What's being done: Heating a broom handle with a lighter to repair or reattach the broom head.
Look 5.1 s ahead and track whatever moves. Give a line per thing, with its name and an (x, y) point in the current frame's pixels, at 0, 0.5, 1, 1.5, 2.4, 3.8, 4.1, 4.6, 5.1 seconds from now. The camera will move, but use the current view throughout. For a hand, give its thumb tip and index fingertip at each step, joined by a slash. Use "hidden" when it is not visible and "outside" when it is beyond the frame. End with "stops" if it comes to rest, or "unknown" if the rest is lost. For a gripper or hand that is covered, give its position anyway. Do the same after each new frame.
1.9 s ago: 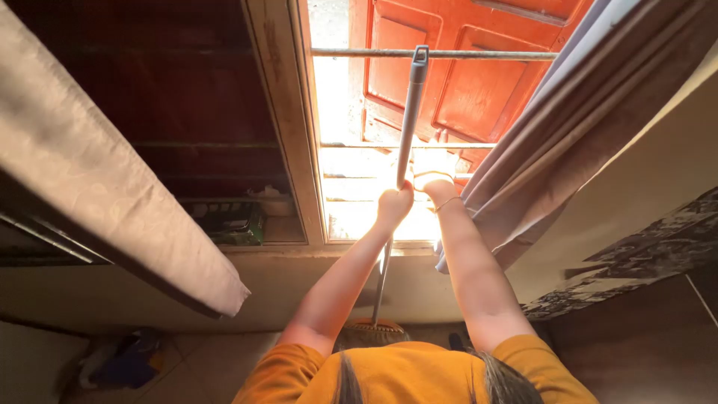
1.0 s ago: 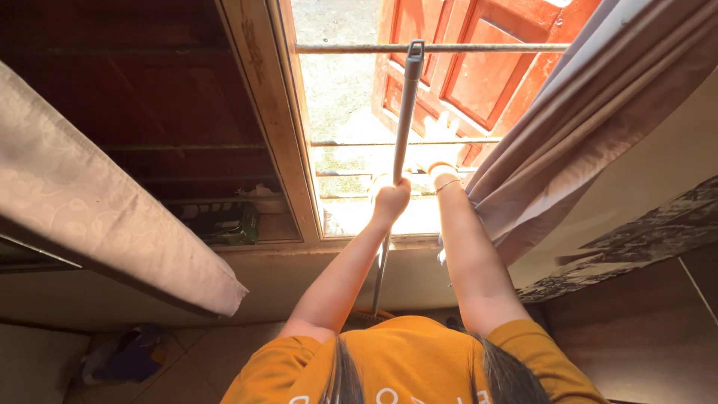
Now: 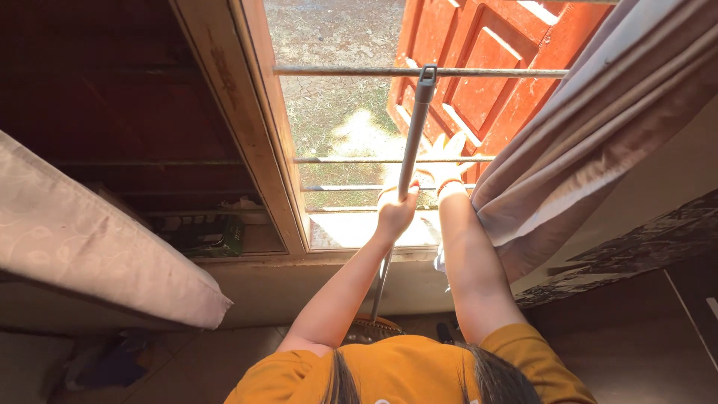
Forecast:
broom with grey handle and orange head: (397, 213) (402, 217) (400, 214) (378, 262) outside outside outside outside outside
red wooden window shutter: (482, 79) (505, 109) (505, 109) (505, 109) hidden hidden hidden hidden hidden
left hand: (415, 192)/(415, 182) (418, 191)/(422, 185) (417, 185)/(418, 175) (391, 241)/(392, 232) outside outside outside outside outside
right hand: (416, 150)/(447, 133) (415, 172)/(427, 163) (411, 191)/(421, 196) (393, 259)/(390, 213) outside outside outside outside outside

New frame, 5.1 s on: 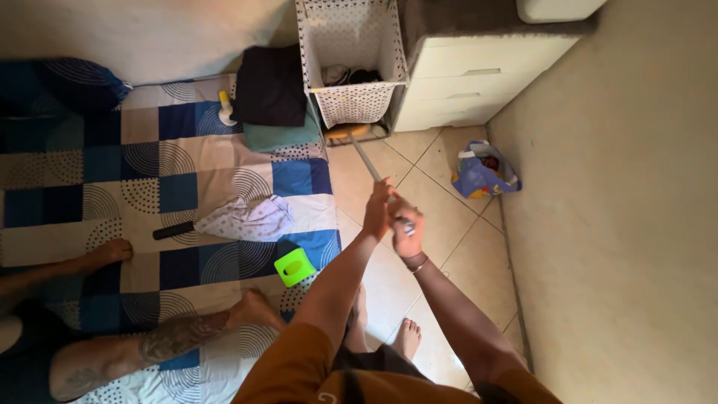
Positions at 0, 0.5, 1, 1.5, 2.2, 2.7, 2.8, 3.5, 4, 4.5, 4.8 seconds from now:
broom with grey handle and orange head: (377, 180) (372, 169) (399, 196) (450, 243) (442, 231) (420, 223) (433, 233) (462, 234) (452, 219) (459, 215) (460, 246)
left hand: (395, 191)/(397, 191) (371, 169)/(384, 174) (417, 213)/(413, 207) (458, 245)/(464, 232) (462, 239)/(467, 225) (439, 232)/(441, 224) (452, 240)/(452, 227) (488, 241)/(498, 240) (468, 237)/(472, 225) (494, 233)/(502, 220) (486, 247)/(493, 243)
right hand: (394, 218)/(398, 221) (377, 202)/(379, 203) (417, 226)/(419, 230) (481, 257)/(476, 262) (455, 246)/(456, 253) (453, 238)/(454, 249) (467, 237)/(463, 243) (509, 241)/(512, 237) (489, 238)/(483, 244) (530, 229)/(522, 244) (513, 237)/(506, 250)

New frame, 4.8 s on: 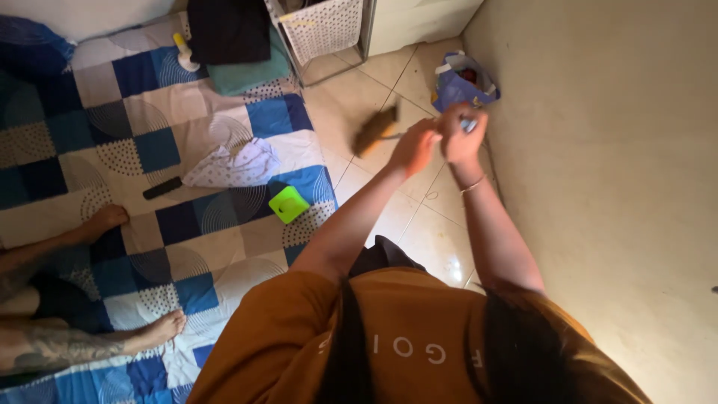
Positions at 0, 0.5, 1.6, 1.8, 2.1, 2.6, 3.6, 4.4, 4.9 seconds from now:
broom with grey handle and orange head: (408, 135) (390, 156) (438, 174) (456, 175) (474, 101) (439, 67) (462, 85) (499, 124) (549, 150)
left hand: (436, 135)/(442, 130) (426, 155)/(427, 146) (466, 177)/(471, 172) (483, 171)/(498, 159) (515, 114)/(516, 98) (452, 64)/(461, 65) (479, 76)/(486, 52) (528, 132)/(540, 121) (570, 175)/(591, 167)
right hand: (450, 110)/(446, 124) (445, 159)/(433, 158) (479, 172)/(475, 178) (505, 154)/(505, 158) (542, 87)/(535, 99) (464, 50)/(462, 61) (502, 17)/(493, 38) (563, 93)/(547, 110) (666, 180)/(663, 198)

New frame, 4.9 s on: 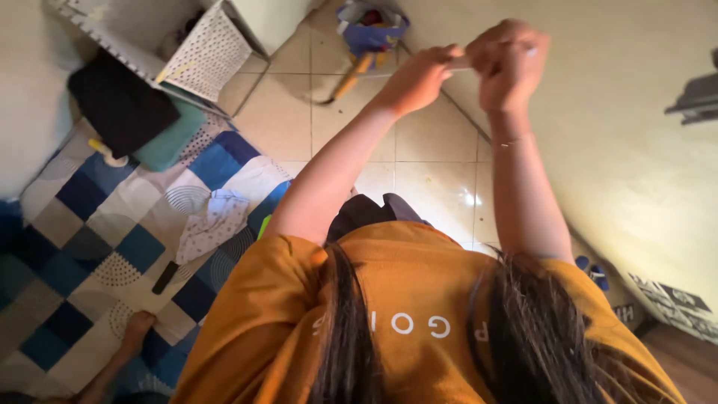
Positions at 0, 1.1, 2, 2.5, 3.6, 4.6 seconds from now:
broom with grey handle and orange head: (409, 71) (479, 109) (543, 130) (545, 214) (554, 265) (544, 336)
left hand: (450, 77)/(461, 60) (498, 114)/(507, 110) (555, 155)/(571, 147) (562, 233)/(572, 227) (563, 292)/(582, 283) (529, 339)/(545, 347)
right hand: (500, 47)/(506, 64) (527, 121)/(518, 125) (614, 163)/(603, 163) (618, 217)/(603, 229) (621, 295)/(599, 297) (614, 365)/(569, 363)

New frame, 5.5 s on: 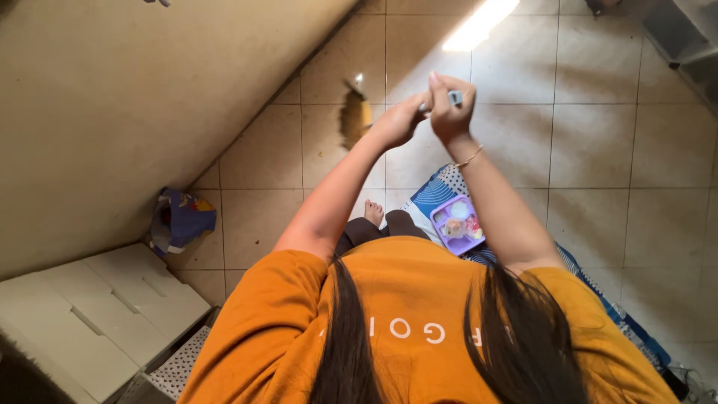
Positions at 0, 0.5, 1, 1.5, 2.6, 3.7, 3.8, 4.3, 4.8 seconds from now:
broom with grey handle and orange head: (398, 114) (431, 69) (364, 53) outside outside (615, 42) (615, 43) (558, 94) (636, 58)
left hand: (425, 115)/(433, 106) (461, 80)/(467, 61) (390, 66)/(404, 60) (422, 27)/(433, 11) (475, 27)/(489, 7) (616, 77)/(642, 53) (620, 73)/(646, 53) (564, 116)/(578, 100) (624, 87)/(640, 72)
right hand: (435, 72)/(435, 106) (485, 24)/(479, 53) (421, 20)/(411, 48) outside outside outside outside (656, 57)/(649, 82) outside/(702, 49)

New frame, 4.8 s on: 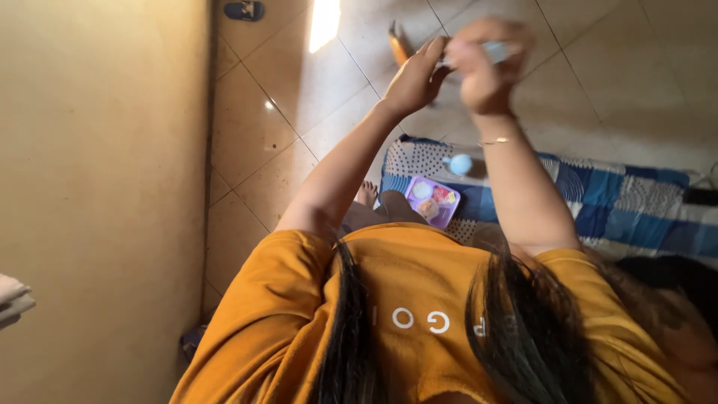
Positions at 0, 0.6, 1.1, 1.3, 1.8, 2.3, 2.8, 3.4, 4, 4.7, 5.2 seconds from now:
broom with grey handle and orange head: (432, 65) (277, 10) (314, 4) outside (215, 5) outside outside outside outside outside outside
small blue sandal: (243, 11) (243, 11) (243, 11) (243, 11) (243, 11) (243, 11) (243, 11) (243, 11) outside outside outside
left hand: (450, 70)/(454, 49) (318, 19)/(312, 4) (348, 16)/(350, 7) outside (257, 15)/(252, 4) outside outside outside outside outside outside
right hand: (468, 43)/(467, 60) outside outside outside outside outside outside outside outside outside outside

